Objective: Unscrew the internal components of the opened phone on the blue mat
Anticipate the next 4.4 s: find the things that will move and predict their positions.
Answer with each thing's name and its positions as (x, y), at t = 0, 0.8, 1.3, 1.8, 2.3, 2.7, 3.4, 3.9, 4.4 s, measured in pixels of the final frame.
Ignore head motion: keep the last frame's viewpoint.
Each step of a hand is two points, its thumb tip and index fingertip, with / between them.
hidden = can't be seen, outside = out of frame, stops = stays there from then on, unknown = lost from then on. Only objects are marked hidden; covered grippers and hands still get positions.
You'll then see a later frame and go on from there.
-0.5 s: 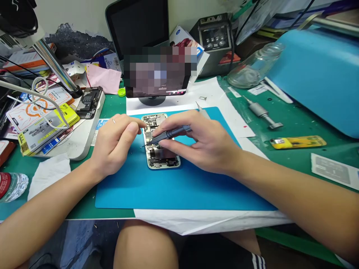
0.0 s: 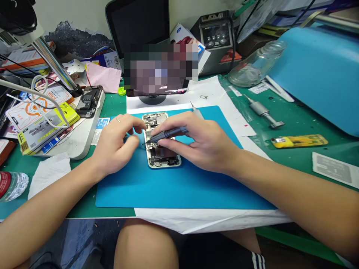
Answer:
dark gray precision screwdriver: (167, 134) (187, 115) (188, 114) (187, 115) (188, 115) (186, 117) (183, 133) (177, 139) (177, 139)
left hand: (135, 137)/(146, 134) (149, 136)/(150, 136) (149, 136)/(149, 136) (151, 138)/(151, 137) (150, 139)/(151, 138) (155, 142)/(153, 138) (155, 154)/(145, 153) stops
right hand: (161, 141)/(158, 135) (173, 124)/(184, 106) (173, 124)/(183, 104) (172, 124)/(182, 103) (174, 124)/(182, 101) (172, 127)/(178, 103) (171, 140)/(170, 118) (168, 147)/(158, 132) (168, 147)/(160, 130)

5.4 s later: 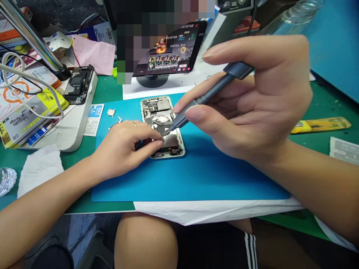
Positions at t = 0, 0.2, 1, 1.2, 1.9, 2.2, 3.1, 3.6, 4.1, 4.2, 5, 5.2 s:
dark gray precision screwdriver: (205, 98) (205, 98) (203, 99) (198, 106) (181, 125) (178, 124) (173, 133) (177, 128) (175, 134) stops
left hand: (162, 143)/(162, 147) (162, 143)/(163, 146) (165, 145)/(164, 142) (151, 139)/(148, 143) (155, 148)/(142, 149) (155, 147)/(143, 149) (155, 148)/(135, 152) (157, 148)/(138, 153) stops
right hand: (185, 117)/(207, 56) (183, 117)/(203, 55) (181, 118)/(196, 59) (180, 120)/(186, 73) (171, 133)/(159, 114) (175, 132)/(153, 111) (174, 131)/(144, 123) (168, 136)/(151, 129) (173, 140)/(149, 133) (174, 138)/(148, 130) (171, 139)/(146, 130) (168, 140)/(147, 128)

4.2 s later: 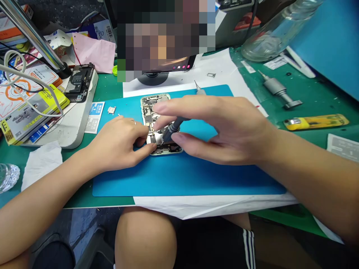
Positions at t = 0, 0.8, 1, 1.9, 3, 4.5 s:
dark gray precision screwdriver: (173, 129) (171, 130) (171, 130) (171, 133) (161, 130) (166, 122)
left hand: (155, 145)/(140, 150) (156, 144)/(141, 150) (155, 144)/(139, 150) (155, 144)/(143, 149) (136, 110)/(134, 128) (154, 131)/(156, 124)
right hand: (172, 134)/(146, 126) (170, 135)/(145, 126) (167, 136)/(145, 124) (169, 137)/(147, 134) (159, 135)/(164, 135) (162, 130)/(152, 122)

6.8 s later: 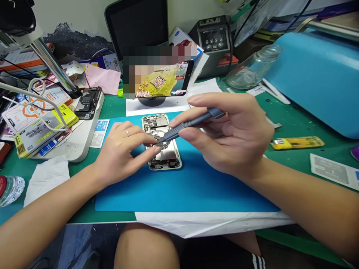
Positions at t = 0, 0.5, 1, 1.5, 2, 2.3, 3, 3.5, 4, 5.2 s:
dark gray precision screwdriver: (190, 125) (190, 122) (171, 138) (166, 143) (164, 143) (160, 145) (152, 149) (152, 148) stops
left hand: (157, 146)/(156, 145) (144, 144)/(143, 149) (163, 174)/(134, 166) (163, 173)/(136, 164) (163, 173)/(137, 164) (160, 171)/(138, 162) (159, 170)/(146, 156) (159, 170)/(144, 159) (158, 169)/(144, 159) (159, 169)/(148, 153)
right hand: (178, 135)/(195, 101) (178, 129)/(191, 90) (166, 148)/(163, 120) (163, 151)/(154, 125) (162, 152)/(151, 126) (158, 153)/(143, 130) (155, 156)/(135, 142) (156, 155)/(135, 138) (155, 153)/(133, 139) (152, 154)/(135, 148)

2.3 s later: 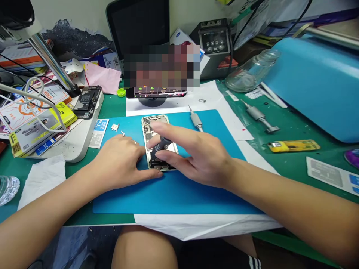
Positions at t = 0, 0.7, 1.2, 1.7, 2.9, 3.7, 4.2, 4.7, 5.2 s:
dark gray precision screwdriver: (162, 146) (154, 150) (153, 150) (152, 151) (151, 152) hidden hidden hidden hidden
left hand: (160, 172)/(137, 163) (159, 171)/(146, 157) (158, 171)/(144, 160) (158, 171)/(144, 159) (158, 170)/(148, 154) (159, 170)/(135, 166) (160, 168)/(137, 165) unknown
right hand: (160, 154)/(145, 131) (156, 157)/(137, 143) (157, 156)/(137, 139) (156, 154)/(135, 140) (153, 155)/(136, 149) unknown

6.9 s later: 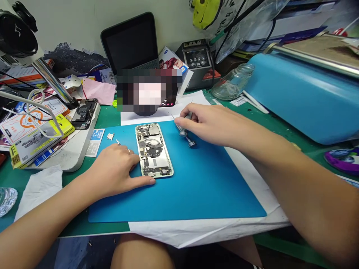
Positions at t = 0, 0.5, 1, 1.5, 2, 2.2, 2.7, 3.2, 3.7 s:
light gray precision screwdriver: (189, 117) (188, 115) (189, 118) (186, 120) (187, 107) (196, 94) (188, 107) (164, 144) (152, 156)
left hand: (154, 181)/(129, 173) (152, 178)/(129, 173) (153, 179)/(129, 173) (154, 179)/(128, 173) (152, 178)/(128, 173) (153, 179)/(128, 173) (154, 179)/(130, 173) (153, 180)/(134, 171) (149, 174)/(134, 174)
right hand: (175, 120)/(180, 123) (176, 129)/(182, 114) (176, 109)/(181, 114) (183, 111)/(181, 118) (187, 113)/(180, 103) (189, 99)/(187, 93) (177, 114)/(168, 101) (157, 158)/(162, 111) (149, 168)/(142, 152)

